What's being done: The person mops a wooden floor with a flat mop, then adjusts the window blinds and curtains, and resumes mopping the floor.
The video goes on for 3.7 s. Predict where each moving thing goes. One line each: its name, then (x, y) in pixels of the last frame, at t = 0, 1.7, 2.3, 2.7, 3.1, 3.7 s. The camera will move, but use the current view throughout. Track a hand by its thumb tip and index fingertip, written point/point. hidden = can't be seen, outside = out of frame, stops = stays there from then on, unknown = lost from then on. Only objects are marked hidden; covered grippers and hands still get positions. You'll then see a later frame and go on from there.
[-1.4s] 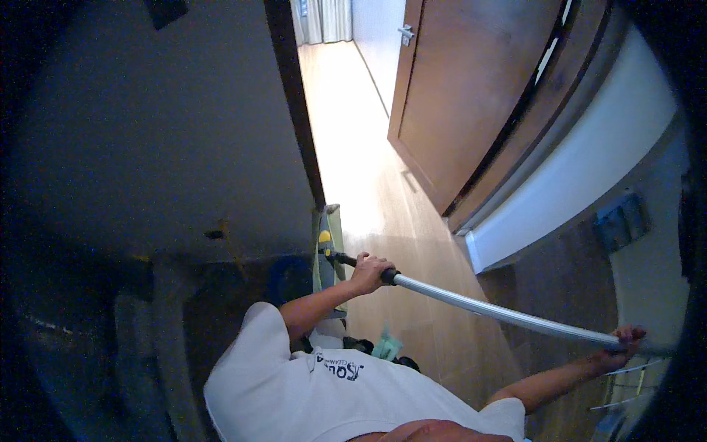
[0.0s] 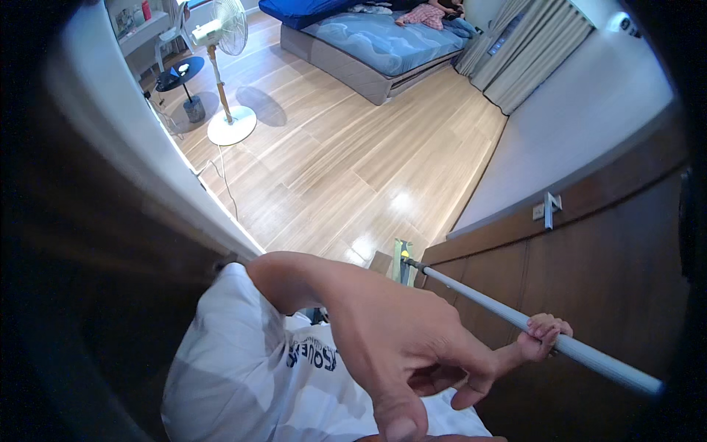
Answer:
flat mop with gray pole: (477, 296) outside outside outside outside outside
left hand: outside/(454, 407) (300, 36)/(294, 34) (260, 28)/(253, 30) (241, 23)/(235, 26) (207, 30)/(202, 34) outside
right hand: (557, 333)/(558, 327) outside outside outside outside outside

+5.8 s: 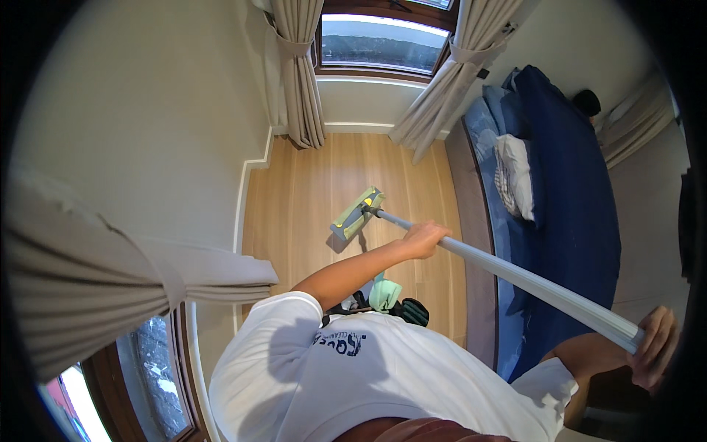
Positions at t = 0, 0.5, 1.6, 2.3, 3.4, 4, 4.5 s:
flat mop with gray pole: (470, 253) (446, 128) (415, 42) (418, 27) (424, 32) stops
sheer white curtain: (274, 44) (274, 44) outside outside hidden outside outside
left hand: (431, 240)/(445, 240) (417, 133)/(422, 128) outside outside outside outside outside

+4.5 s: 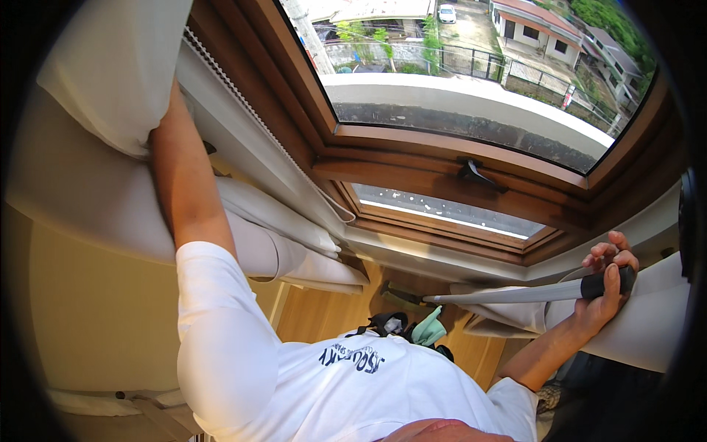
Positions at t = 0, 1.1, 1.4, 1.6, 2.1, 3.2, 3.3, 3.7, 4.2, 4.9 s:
flat mop with gray pole: (508, 295) (488, 315) stops
sheer white curtain: (116, 72) (283, 13) (286, 18) (286, 18) (286, 18) (268, 27) (279, 6) (193, 91) stops
white beaded blind chain: (254, 116) (305, 177) (326, 168) (344, 163) (367, 173) (332, 184) (310, 198) (288, 154) (309, 169) (325, 178)
left hand: (153, 28)/(155, 32) (258, 88)/(265, 92) (316, 126)/(326, 130) (346, 165)/(352, 170) (401, 230)/(406, 235) (240, 76)/(253, 70) (244, 90)/(254, 86) (303, 133)/(310, 133) (362, 199)/(365, 204) (334, 201)/(347, 126)
right hand: (613, 270)/(617, 256) (601, 286)/(542, 304) (445, 195)/(419, 209) (395, 201)/(386, 201) (379, 201)/(376, 200) (397, 191)/(396, 181) (409, 198)/(405, 191) (418, 209)/(415, 210) (403, 203)/(401, 205) (370, 215)/(367, 228)

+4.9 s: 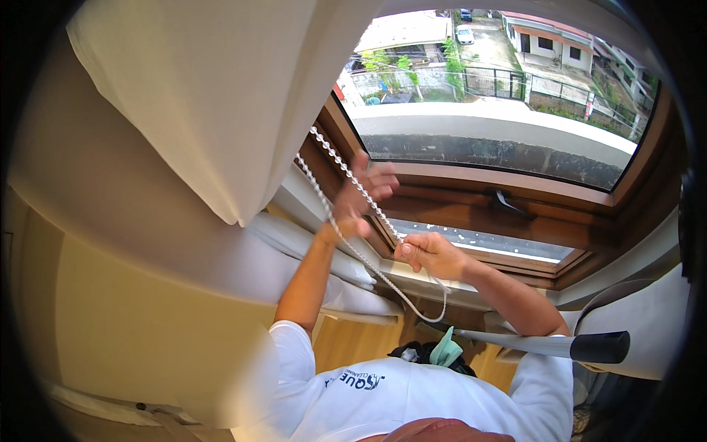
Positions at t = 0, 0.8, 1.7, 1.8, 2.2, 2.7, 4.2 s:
white beaded blind chain: (359, 210) (339, 236) (367, 226) (369, 225) (358, 221) (342, 231) (351, 210)
striped roller blind: (541, 11) (524, 45) (516, 102) (516, 100) (507, 115) (497, 122) (513, 168)
left hand: (366, 234)/(377, 160) (281, 148)/(292, 130) (400, 250)/(402, 242) (398, 257)/(398, 249) (276, 144)/(317, 110) (318, 175)/(326, 173) (261, 112)/(278, 108)
right hand: (402, 248)/(400, 260) (400, 276)/(395, 250) (389, 242)/(389, 225) (386, 238)/(388, 229) (390, 242)/(389, 246) (390, 262)/(390, 241) (393, 257)/(392, 251)

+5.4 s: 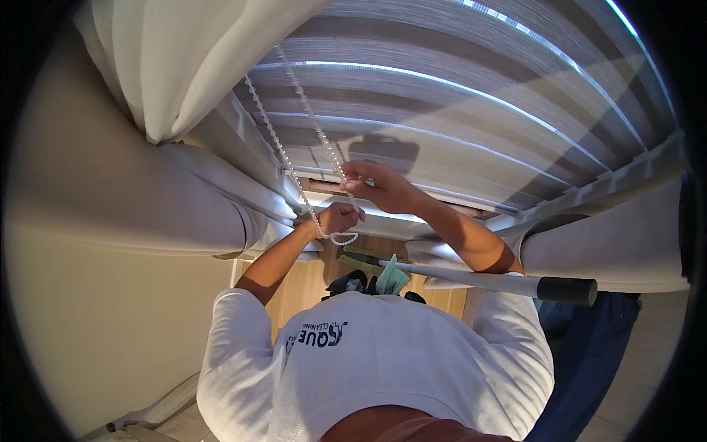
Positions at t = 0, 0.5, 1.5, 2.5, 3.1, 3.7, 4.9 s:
flat mop with gray pole: (464, 277) (464, 277) (464, 277) (464, 277) (464, 277) (464, 277) (473, 266)
sheer white curtain: (177, 55) (177, 55) (177, 55) (177, 55) (177, 55) (195, 36) (141, 56)
white beaded blind chain: (315, 155) (326, 141) (304, 160) (309, 155) (256, 183) (256, 183) hidden
striped roller blind: (453, 110) (473, 117) (451, 127) (440, 123) (453, 125) stops
beige drape curtain: (116, 193) (116, 193) (116, 193) (116, 193) (97, 218) (90, 191) (90, 191)
left hand: (360, 216)/(363, 222) (242, 44)/(284, 19) (339, 188)/(344, 198) (342, 196)/(345, 201) (184, 198)/(162, 198) (154, 111)/(113, 110) (146, 146)/(132, 146)
right hand: (349, 185)/(342, 180) (355, 181)/(354, 181) (357, 172)/(351, 164) (370, 173)/(365, 170) (366, 180)/(360, 176) (510, 232)/(474, 217) (586, 255)/(583, 254)

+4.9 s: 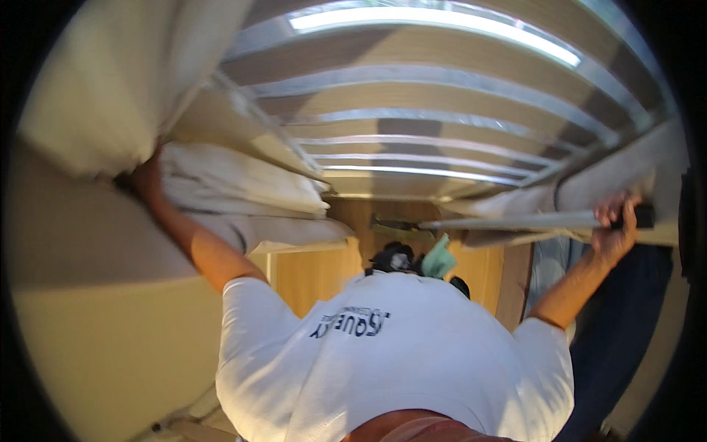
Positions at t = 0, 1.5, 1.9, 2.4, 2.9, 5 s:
flat mop with gray pole: (514, 222) (510, 221) (515, 221) (515, 225) (534, 211) (511, 351)
sheer white curtain: (116, 77) (416, 53) (353, 48) stops
beige drape curtain: (110, 232) (110, 232) (78, 238) (63, 238) hidden (505, 138)
beige drape curtain: (619, 182) (619, 182) (619, 182) (619, 182) (619, 182) (529, 49)
left hand: (149, 162)/(134, 166) (227, 124)/(210, 89) (79, 188)/(83, 184) (89, 160)/(88, 148) (124, 106)/(96, 96) (458, 155)/(465, 145)
right hand: (629, 207)/(626, 206) (622, 195)/(619, 198) (620, 195)/(618, 197) (622, 196)/(619, 195) (611, 189)/(618, 181) outside

